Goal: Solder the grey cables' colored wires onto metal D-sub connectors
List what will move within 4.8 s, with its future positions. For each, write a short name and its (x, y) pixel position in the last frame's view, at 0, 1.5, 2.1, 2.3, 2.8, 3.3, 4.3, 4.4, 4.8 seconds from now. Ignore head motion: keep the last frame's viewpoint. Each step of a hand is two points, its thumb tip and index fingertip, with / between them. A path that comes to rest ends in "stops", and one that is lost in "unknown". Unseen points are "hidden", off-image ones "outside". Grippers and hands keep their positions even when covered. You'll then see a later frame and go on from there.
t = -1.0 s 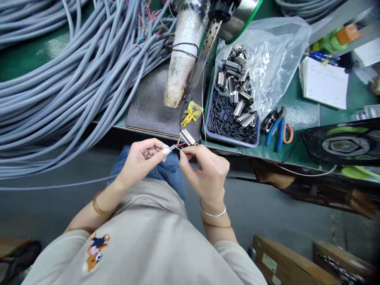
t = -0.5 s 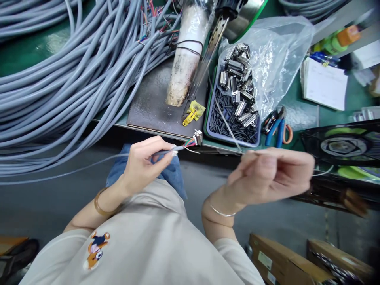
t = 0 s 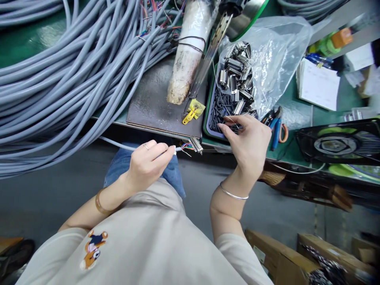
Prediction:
grey cable with D-sub connector: (178, 149) (166, 145) (163, 145) (162, 144) (171, 151) (177, 159) (172, 130) (171, 128) (172, 118)
thin silver solder wire: (216, 99) (202, 118) (199, 119) (198, 119) (196, 121) (193, 122) (194, 113) (197, 111) (198, 106)
small black sleeve: hidden (203, 148) (189, 146) (187, 146) (178, 151) hidden hidden hidden hidden
left hand: (172, 151)/(176, 152) (163, 149)/(161, 151) (160, 149)/(159, 153) (159, 149)/(158, 152) (169, 156)/(176, 142) (181, 163)/(182, 162) (179, 133)/(170, 132) (181, 128)/(171, 128) (185, 115)/(171, 118)
right hand: (221, 123)/(221, 120) (198, 147)/(199, 146) (190, 148)/(187, 148) (188, 148)/(187, 148) (186, 150)/(187, 142) (188, 148)/(183, 138) (188, 138)/(190, 138) (188, 134)/(191, 137) (191, 125)/(196, 128)

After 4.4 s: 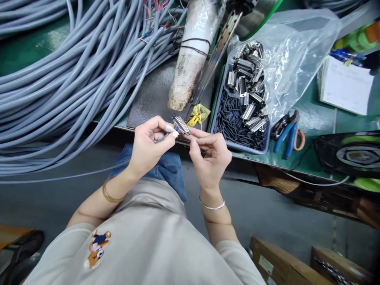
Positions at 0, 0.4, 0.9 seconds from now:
grey cable with D-sub connector: (171, 135) (173, 124) (173, 123)
left hand: (181, 135)/(171, 135) (186, 122)/(171, 125) (185, 123)/(171, 125)
right hand: (189, 141)/(193, 144) (193, 132)/(198, 135) (191, 131)/(192, 135)

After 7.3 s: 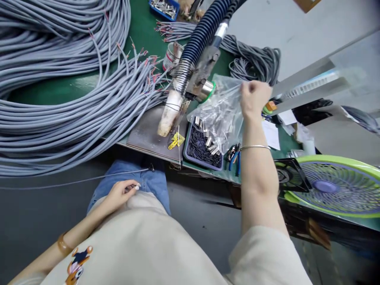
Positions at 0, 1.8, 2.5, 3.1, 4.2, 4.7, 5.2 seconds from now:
right hand: (243, 82)/(240, 93) (210, 178)/(200, 169) (170, 160)/(169, 162) (172, 157)/(170, 157) (169, 158)/(169, 161) stops

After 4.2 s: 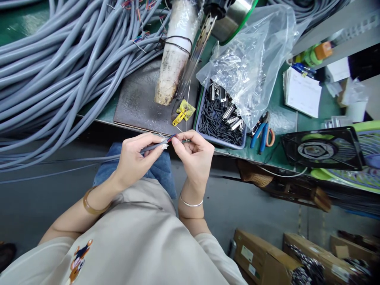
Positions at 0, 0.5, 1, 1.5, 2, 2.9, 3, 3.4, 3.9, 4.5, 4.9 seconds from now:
right hand: (172, 138)/(173, 142) (174, 138)/(174, 142) (173, 139)/(174, 143) (170, 139)/(171, 142) (170, 140)/(171, 142) (184, 135)/(176, 138) (180, 135)/(174, 138) (170, 139)/(169, 141) (170, 141)/(170, 145) (167, 140)/(167, 142) (166, 139)/(167, 142)

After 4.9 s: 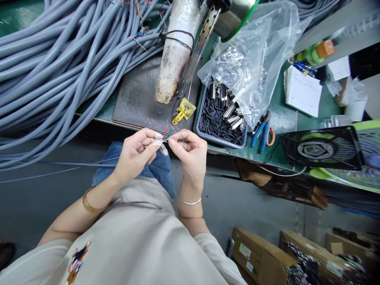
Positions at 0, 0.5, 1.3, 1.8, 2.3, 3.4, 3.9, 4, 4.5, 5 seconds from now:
grey cable with bare colored wires: (160, 141) (161, 144) (159, 144) (160, 146) (162, 150) (160, 146) (159, 148) (156, 146) (158, 150) (155, 147)
thin silver solder wire: (188, 103) (188, 102) (186, 105) (186, 106) (183, 115) (183, 113) (184, 115) (187, 115) (182, 117) (186, 117)
left hand: (170, 142)/(162, 141) (170, 145)/(165, 144) (164, 144)/(161, 144) (166, 147)/(163, 146) (161, 151)/(165, 153) (166, 149)/(165, 153) (165, 148)/(160, 153) (163, 146)/(159, 151) (163, 151)/(158, 157) (161, 148)/(157, 152)
right hand: (167, 139)/(167, 141) (168, 140)/(169, 142) (167, 139)/(168, 141) (168, 141)/(169, 144) (168, 147)/(168, 147) (167, 144)/(166, 147) (176, 140)/(172, 145) (180, 139)/(174, 140) (169, 143)/(167, 152) (166, 149)/(164, 145)

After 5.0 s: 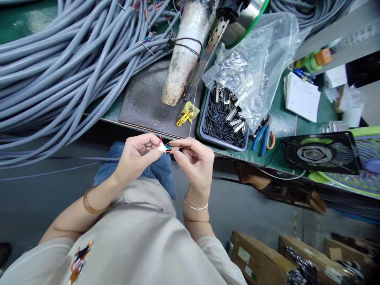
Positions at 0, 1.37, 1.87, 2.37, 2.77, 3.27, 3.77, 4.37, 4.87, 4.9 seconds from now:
grey cable with bare colored wires: (161, 147) (129, 140) (115, 150) (151, 145) (152, 145) (155, 145) (135, 154) (151, 152) (163, 156) (162, 155)
thin silver solder wire: (192, 119) hidden hidden hidden (203, 111) (196, 120) (188, 131) (191, 121) (197, 122) (196, 126)
left hand: (167, 149)/(162, 153) (135, 141)/(123, 145) (116, 149)/(116, 158) (155, 146)/(150, 152) (159, 144)/(155, 148) (163, 146)/(155, 149) (138, 153)/(131, 157) (157, 154)/(149, 157) (168, 157)/(165, 159) (166, 156)/(164, 159)

